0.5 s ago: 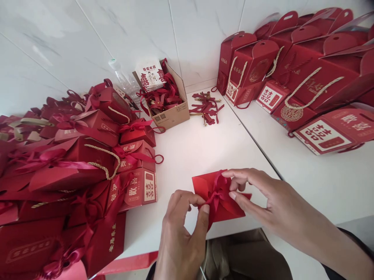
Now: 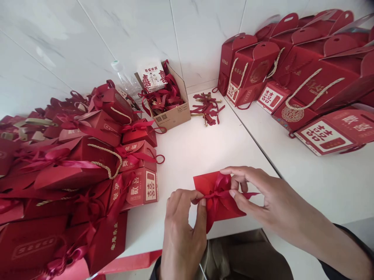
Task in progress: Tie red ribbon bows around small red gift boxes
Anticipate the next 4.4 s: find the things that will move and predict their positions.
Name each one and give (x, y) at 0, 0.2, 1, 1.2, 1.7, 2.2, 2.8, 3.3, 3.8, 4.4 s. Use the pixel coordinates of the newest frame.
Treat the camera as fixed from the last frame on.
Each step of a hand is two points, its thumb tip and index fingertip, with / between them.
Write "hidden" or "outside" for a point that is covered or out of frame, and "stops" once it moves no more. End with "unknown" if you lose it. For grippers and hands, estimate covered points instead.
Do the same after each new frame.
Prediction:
left hand: (197, 200)/(205, 204) (197, 200)/(203, 202) (200, 199)/(205, 206) (200, 199)/(205, 205) (199, 201)/(203, 210) (200, 204)/(203, 213) (197, 201)/(198, 211) (204, 199)/(209, 203) (207, 198)/(209, 206) (208, 200)/(210, 212)
right hand: (233, 190)/(220, 174) (238, 189)/(225, 173) (235, 226)/(222, 223) (224, 186)/(213, 178) (224, 178)/(222, 184) (222, 182)/(227, 189) (231, 183)/(232, 174) (231, 189)/(231, 198) (226, 180)/(222, 179) (226, 177)/(225, 181)

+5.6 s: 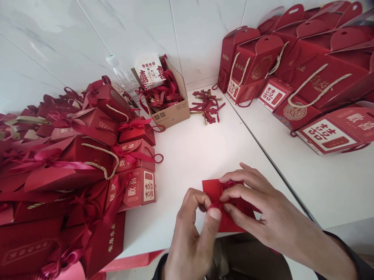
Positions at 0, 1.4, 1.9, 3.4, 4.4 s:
left hand: (214, 206)/(213, 214) (210, 204)/(212, 201) (215, 202)/(220, 212) (207, 219)/(206, 205) (216, 237)/(201, 187)
right hand: (228, 202)/(224, 203) (246, 192)/(241, 181) (231, 202)/(230, 203) (247, 186)/(246, 185) (249, 213)/(242, 196)

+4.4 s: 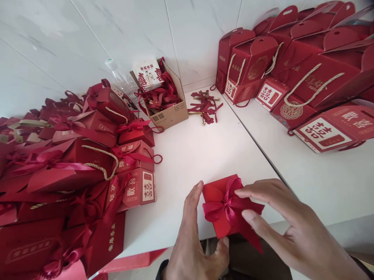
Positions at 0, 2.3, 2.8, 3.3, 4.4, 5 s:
long red ribbon: hidden hidden hidden hidden (160, 94) (152, 51)
left hand: (213, 236)/(198, 187) outside (179, 142)/(181, 134) (183, 143)/(188, 142) (181, 146)/(188, 143) (180, 147)/(187, 143)

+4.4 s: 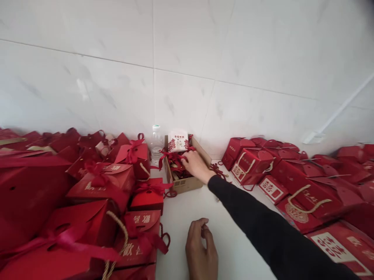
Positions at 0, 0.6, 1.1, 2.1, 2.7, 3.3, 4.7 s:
open cardboard box: (186, 170) (186, 170) (186, 170) (186, 170) (186, 170) (186, 170) (241, 247)
stack of white printed cards: (178, 142) (178, 142) (178, 142) (178, 142) (178, 142) (178, 142) (202, 188)
long red ribbon: (187, 159) (206, 141) (240, 219) (227, 244) (232, 238) (245, 249) (245, 249)
red flower-shaped strap tag: hidden hidden (225, 243) (227, 263) (235, 235) (242, 209) hidden
left hand: (201, 226)/(208, 223) (201, 228)/(208, 224) (196, 223)/(198, 217) outside (217, 246)/(227, 251) (200, 225)/(202, 217) outside
right hand: (178, 160)/(179, 155) (215, 129)/(214, 133) (246, 188)/(244, 190) (231, 210)/(229, 216) (228, 278)/(225, 269) (251, 202)/(247, 206) (294, 279)/outside

